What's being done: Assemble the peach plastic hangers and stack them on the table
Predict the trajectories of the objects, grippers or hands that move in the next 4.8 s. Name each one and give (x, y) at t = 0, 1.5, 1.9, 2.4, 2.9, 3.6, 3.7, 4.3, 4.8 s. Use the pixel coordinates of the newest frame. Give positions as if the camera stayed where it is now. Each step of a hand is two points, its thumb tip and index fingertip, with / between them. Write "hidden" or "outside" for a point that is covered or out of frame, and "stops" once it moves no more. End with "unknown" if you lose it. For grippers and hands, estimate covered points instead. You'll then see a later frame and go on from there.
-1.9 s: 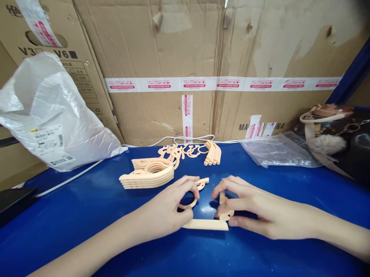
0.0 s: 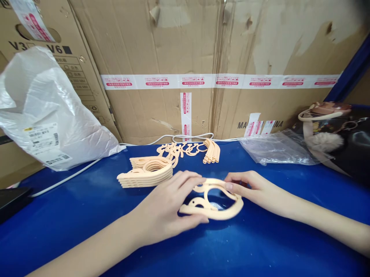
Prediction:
peach folding hanger: (210, 200) (209, 199) (157, 152) (147, 163) (148, 163) (146, 165) stops
left hand: (207, 221)/(211, 185) (205, 217)/(209, 178) (152, 167)/(159, 138) (142, 170)/(147, 150) (145, 172)/(150, 153) (133, 161)/(136, 155) (134, 161)/(136, 156) (135, 159)/(137, 159) (136, 161)/(139, 158)
right hand: (223, 185)/(227, 195) (223, 198)/(227, 204) (225, 198)/(210, 187) (225, 213)/(206, 189) stops

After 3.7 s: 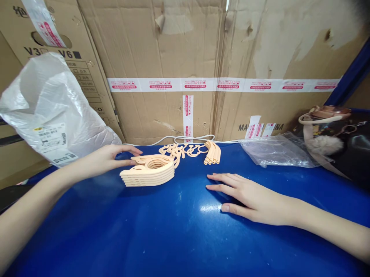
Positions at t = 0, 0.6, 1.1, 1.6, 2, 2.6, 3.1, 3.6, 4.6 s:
left hand: (138, 160)/(140, 156) (139, 159)/(141, 158) (140, 161)/(143, 157) (140, 162)/(143, 157) (139, 160)/(143, 155) (140, 164)/(146, 156) (138, 168)/(145, 153) (137, 167)/(145, 154) (120, 151)/(127, 139)

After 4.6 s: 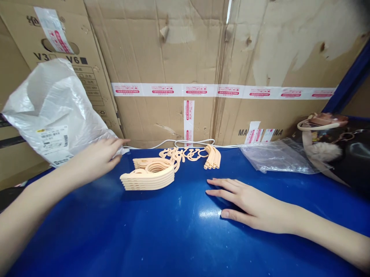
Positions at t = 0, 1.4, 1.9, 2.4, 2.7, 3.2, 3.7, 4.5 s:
curved peach hanger arm: hidden (222, 157) (222, 157) (223, 157) (225, 158) (236, 207) (220, 228) (213, 222)
curved peach hanger arm: hidden hidden hidden (227, 158) (229, 158) (233, 202) (213, 218) (209, 214)
left hand: (122, 154)/(129, 142) (209, 227)/(217, 215) (209, 226)/(218, 214) (208, 227)/(217, 215) (208, 226)/(218, 215) (212, 226)/(216, 202) (208, 230)/(212, 219) (206, 228)/(210, 215)
right hand: (223, 216)/(206, 194) (216, 152)/(217, 149) (217, 155)/(218, 154) (220, 155)/(222, 154) (221, 155)/(223, 155) (226, 199)/(223, 185) (195, 157)/(194, 157) (191, 155)/(193, 156)

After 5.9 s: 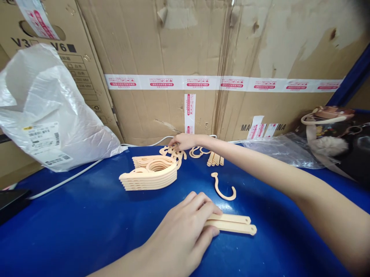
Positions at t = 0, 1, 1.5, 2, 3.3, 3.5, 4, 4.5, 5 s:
peach hanger end clip: hidden hidden hidden hidden (181, 155) (182, 154) (183, 154) (189, 152) (201, 180)
left hand: (214, 228)/(226, 223) (213, 227)/(223, 222) (213, 227)/(223, 221) (213, 229)/(223, 224) (215, 229)/(225, 223) (214, 228)/(224, 222) (215, 229)/(225, 221) (216, 228)/(225, 222) (217, 220)/(220, 209)
right hand: (173, 152)/(168, 148) (171, 152)/(168, 149) (171, 152)/(169, 149) (177, 145)/(173, 146) (179, 151)/(177, 149) (180, 151)/(177, 149) (182, 150)/(180, 149) (198, 151)/(199, 146) (208, 185)/(210, 183)

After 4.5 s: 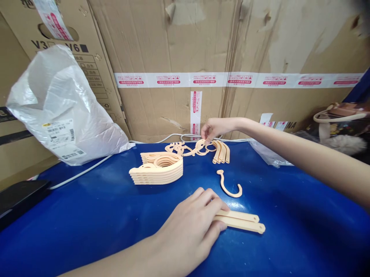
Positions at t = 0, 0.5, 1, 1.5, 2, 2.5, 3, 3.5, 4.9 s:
curved peach hanger arm: (232, 222) (232, 222) (232, 222) (232, 222) (232, 222) (235, 223) (239, 227) (208, 209) (208, 198)
peach plastic hook: (229, 186) (229, 186) (229, 186) (234, 186) (237, 186) (245, 164) (237, 169) (235, 170) (232, 171)
peach hanger end clip: (196, 148) (209, 175) (204, 177) (208, 177) (213, 177) (215, 179) stops
left hand: (224, 221)/(232, 216) (225, 213)/(227, 203) (204, 196)/(207, 186) (210, 195)/(209, 183) (218, 200)/(214, 185) (231, 222)/(227, 219) (223, 227)/(220, 230) (216, 172)/(214, 187) (221, 199)/(226, 193)
right hand: (204, 148)/(206, 143) (215, 181)/(216, 178) (215, 176)/(219, 176) (233, 175)/(226, 175) (235, 175)/(231, 176) (235, 178)/(236, 177) (232, 181)/(234, 183) (231, 174)/(228, 182) (234, 179)/(221, 158)

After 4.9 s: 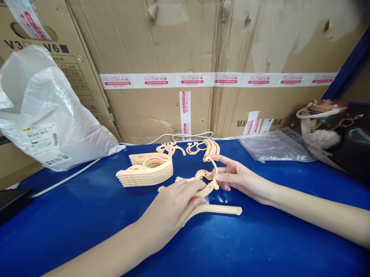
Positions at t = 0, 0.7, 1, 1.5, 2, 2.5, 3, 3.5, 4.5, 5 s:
curved peach hanger arm: (191, 196) (188, 198) (188, 198) (177, 208) (173, 212) (170, 217) (171, 221) (177, 218) (177, 210) (212, 204)
curved peach hanger arm: (211, 209) (211, 209) (211, 209) (211, 209) (209, 204) (214, 190) (213, 192) (212, 198) (214, 181) (220, 167)
peach plastic hook: (213, 169) (216, 164) (216, 165) (210, 175) (187, 164) (191, 167) (192, 168) (194, 170) (207, 194) (220, 174)
left hand: (202, 197)/(208, 190) (205, 199)/(205, 192) (206, 197)/(205, 193) (205, 198)/(205, 203) (200, 181)/(194, 186) (198, 183)/(200, 184) (201, 186)/(197, 192) (203, 192)/(201, 197) (209, 212)/(205, 209) (199, 206)/(206, 204)
right hand: (214, 176)/(205, 157) (216, 175)/(208, 152) (214, 176)/(207, 153) (210, 190)/(202, 158) (214, 203)/(210, 208) (214, 192)/(215, 194) (215, 197)/(219, 195) (211, 201)/(222, 204) (213, 184)/(209, 185) (222, 168)/(217, 164)

